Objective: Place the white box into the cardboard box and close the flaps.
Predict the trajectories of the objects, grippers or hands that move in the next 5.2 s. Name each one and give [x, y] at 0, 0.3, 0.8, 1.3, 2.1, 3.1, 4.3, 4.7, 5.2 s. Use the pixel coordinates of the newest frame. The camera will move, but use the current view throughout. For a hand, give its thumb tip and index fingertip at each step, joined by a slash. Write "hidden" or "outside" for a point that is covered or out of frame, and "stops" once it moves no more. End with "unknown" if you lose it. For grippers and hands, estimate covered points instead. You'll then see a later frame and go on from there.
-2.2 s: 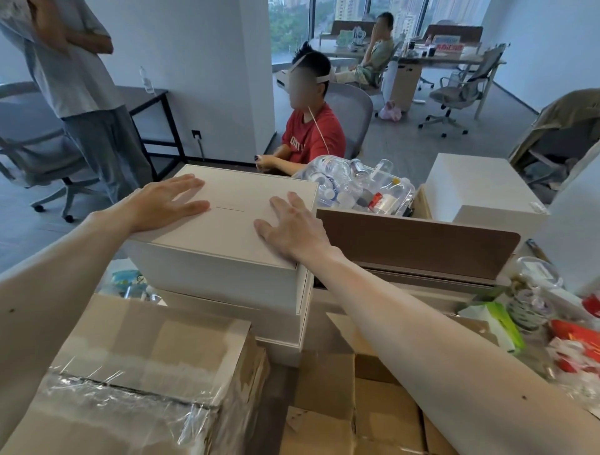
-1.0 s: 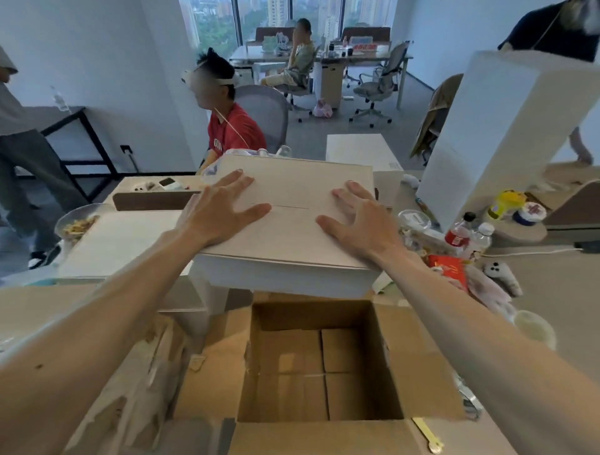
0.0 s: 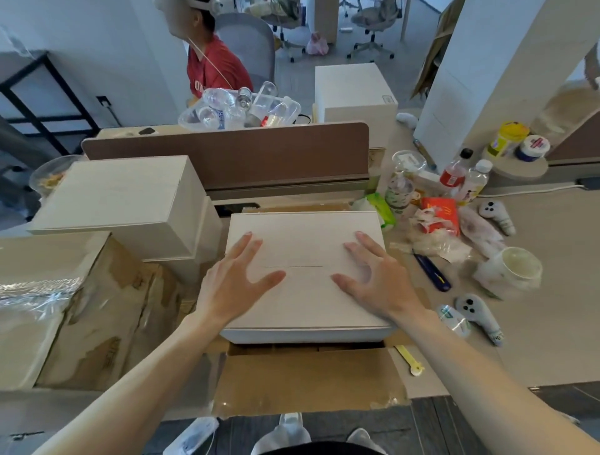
white box: [305, 272] [300, 283] [301, 293] [304, 301] [303, 301] [303, 301] [303, 301] [303, 301] hidden
brown cardboard box with torn seam: [305, 366] [305, 366] [305, 366] [305, 366] [306, 361] [308, 315] [300, 290] [300, 288] [311, 301]
left hand: [284, 270]/[260, 233] [280, 280]/[253, 245] [284, 294]/[262, 265] [268, 295]/[254, 279] [223, 283]/[201, 274] [289, 289]/[277, 275] [249, 231]/[245, 235] [225, 222]/[251, 237] [273, 279]/[265, 268]
right hand: [333, 274]/[346, 240] [326, 284]/[338, 250] [326, 294]/[337, 267] [344, 297]/[346, 280] [381, 281]/[404, 273] [328, 284]/[336, 267] [365, 320]/[372, 289] [365, 308]/[366, 304] [374, 304]/[386, 298]

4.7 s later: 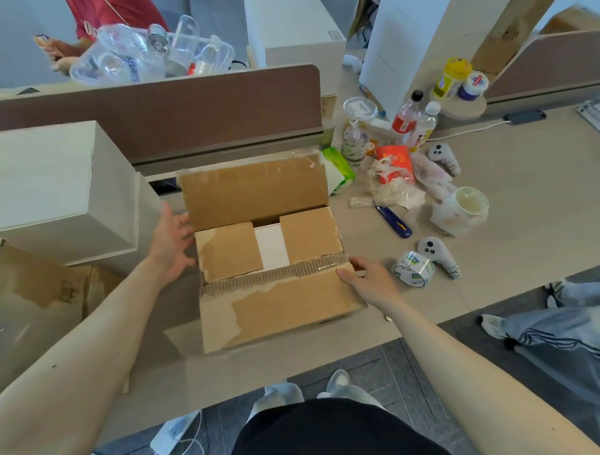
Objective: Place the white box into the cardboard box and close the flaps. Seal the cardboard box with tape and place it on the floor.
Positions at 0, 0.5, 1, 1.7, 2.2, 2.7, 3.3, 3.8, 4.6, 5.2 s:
brown cardboard box with torn seam: [272, 263] [285, 274] [293, 270] [287, 272] [287, 272] [286, 272] [291, 275] stops
roll of clear tape: [413, 269] [413, 269] [413, 269] [416, 272] [418, 267] [421, 247] [341, 242] [292, 258] [278, 265] [279, 266]
left hand: [169, 202]/[205, 215] [240, 258]/[228, 248] [298, 257]/[296, 232] [332, 259]/[311, 234] [334, 257]/[309, 232] [332, 254]/[312, 233] [291, 239]/[293, 242] [195, 271]/[197, 278] [206, 287]/[207, 292] [215, 283]/[220, 290]
right hand: [342, 271]/[342, 266] [350, 264]/[359, 256] [369, 254]/[371, 255] [397, 258]/[408, 257] [401, 256]/[407, 261] [401, 235]/[401, 236] [326, 241]/[313, 229] [256, 256]/[293, 247] [249, 264]/[273, 251] [250, 263]/[270, 253]

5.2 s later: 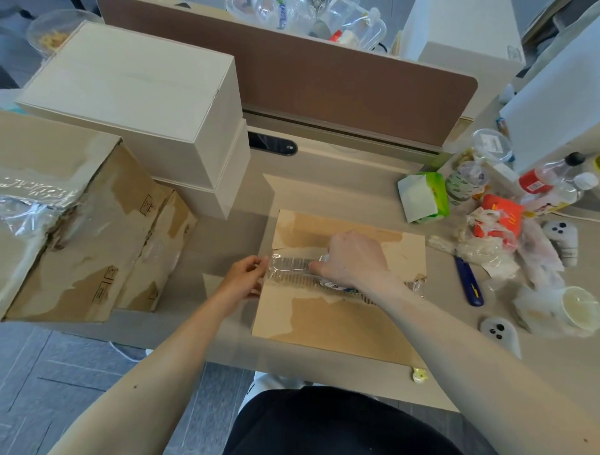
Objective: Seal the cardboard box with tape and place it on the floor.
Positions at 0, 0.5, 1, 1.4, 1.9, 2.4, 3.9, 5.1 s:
brown cardboard box with torn seam: [342, 286] [344, 288] [344, 288] [347, 289] [349, 290] [347, 290] [351, 286] [361, 286]
roll of clear tape: [336, 274] [346, 273] [376, 280] [371, 278] [396, 283] [392, 282] [462, 301] [433, 304]
left hand: [268, 258]/[269, 266] [282, 238]/[282, 229] [282, 239]/[283, 230] [308, 250]/[300, 226] [309, 253]/[302, 224] [338, 259]/[325, 230] [388, 266]/[377, 235] [405, 266]/[401, 240]
right hand: [311, 260]/[335, 259] [319, 263]/[350, 270] [362, 271]/[398, 277] [354, 270]/[386, 280] [384, 272]/[422, 280] [396, 279]/[417, 288] [458, 284]/[499, 300] [465, 293]/[455, 292]

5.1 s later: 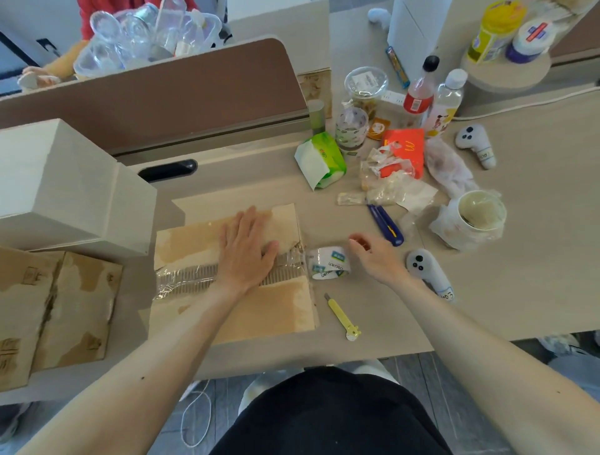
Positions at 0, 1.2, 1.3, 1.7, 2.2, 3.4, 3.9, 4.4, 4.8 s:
brown cardboard box with torn seam: [232, 274] [245, 274] stops
roll of clear tape: [328, 263] [328, 263] [328, 263] [328, 264] [346, 261] [354, 257] [360, 250] [366, 273] [375, 284]
yellow utility knife: [343, 317] [367, 289] [368, 287] [335, 280] [318, 286] [320, 267] [337, 302] [340, 323] [340, 323]
left hand: [273, 239]/[267, 216] [314, 225]/[307, 222] [325, 223]/[314, 223] [346, 258]/[321, 254] [337, 262]/[334, 258] [334, 262]/[337, 253] [342, 255]/[350, 249] [343, 269]/[356, 264] [353, 273]/[364, 262]
right hand: [350, 241]/[346, 243] [365, 292]/[369, 296] [365, 290]/[368, 293] [344, 279]/[331, 294] [321, 290]/[317, 302] [323, 271]/[327, 271] [345, 306]/[346, 310] [360, 289]/[383, 261] [376, 300]/[391, 296]

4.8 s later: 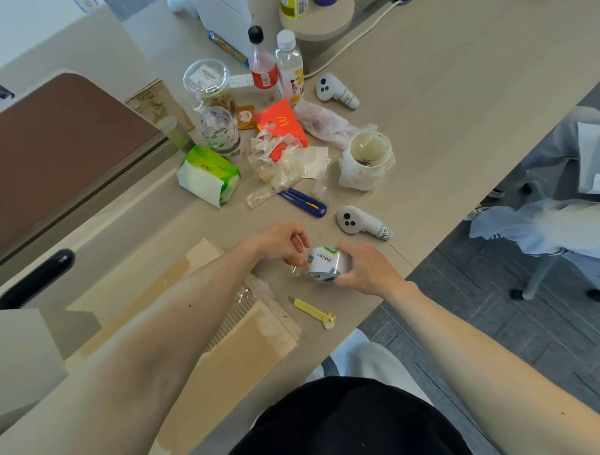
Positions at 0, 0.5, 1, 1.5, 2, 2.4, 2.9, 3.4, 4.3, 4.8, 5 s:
brown cardboard box with torn seam: [216, 342] [216, 342] [216, 342] [216, 342] [185, 358] [189, 351] [187, 349] [190, 349] outside outside outside
left hand: [301, 266]/[305, 250] [305, 264]/[299, 249] [289, 255]/[291, 245] [200, 245]/[203, 241] [140, 392]/[119, 368] [135, 395]/[115, 371] [142, 393]/[125, 362] [152, 396]/[120, 372] outside outside outside
right hand: [334, 277]/[344, 265] [331, 274]/[330, 254] [326, 277]/[327, 252] [275, 246]/[265, 230] [200, 349]/[184, 318] [222, 316]/[215, 277] [216, 335]/[202, 300] [214, 351]/[204, 306] outside outside outside

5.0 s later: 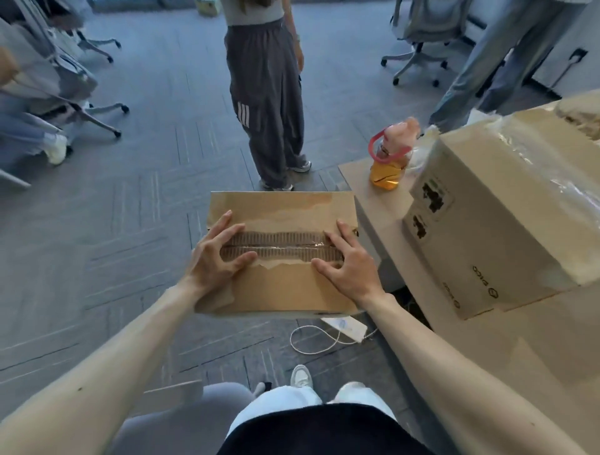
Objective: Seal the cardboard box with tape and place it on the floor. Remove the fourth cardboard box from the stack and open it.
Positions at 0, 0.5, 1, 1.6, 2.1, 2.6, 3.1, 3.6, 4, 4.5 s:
brown cardboard box with torn seam: [280, 251] [273, 182] [308, 135] [365, 149] [385, 185] [391, 195] stops
left hand: [255, 254]/[242, 222] [251, 149]/[245, 135] [294, 83]/[297, 76] [364, 88]/[372, 84] [389, 133]/[396, 130] [392, 145]/[399, 140] [395, 120]/[398, 121] [402, 64]/[402, 67] [404, 75]/[412, 77] [495, 128]/[533, 118]
right hand: [313, 260]/[326, 229] [294, 160]/[307, 144] [323, 105]/[339, 98] [378, 107]/[395, 109] [401, 149]/[412, 153] [403, 162]/[415, 163] [409, 130]/[407, 135] [405, 74]/[402, 84] [393, 98]/[392, 112] [516, 161]/[558, 166]

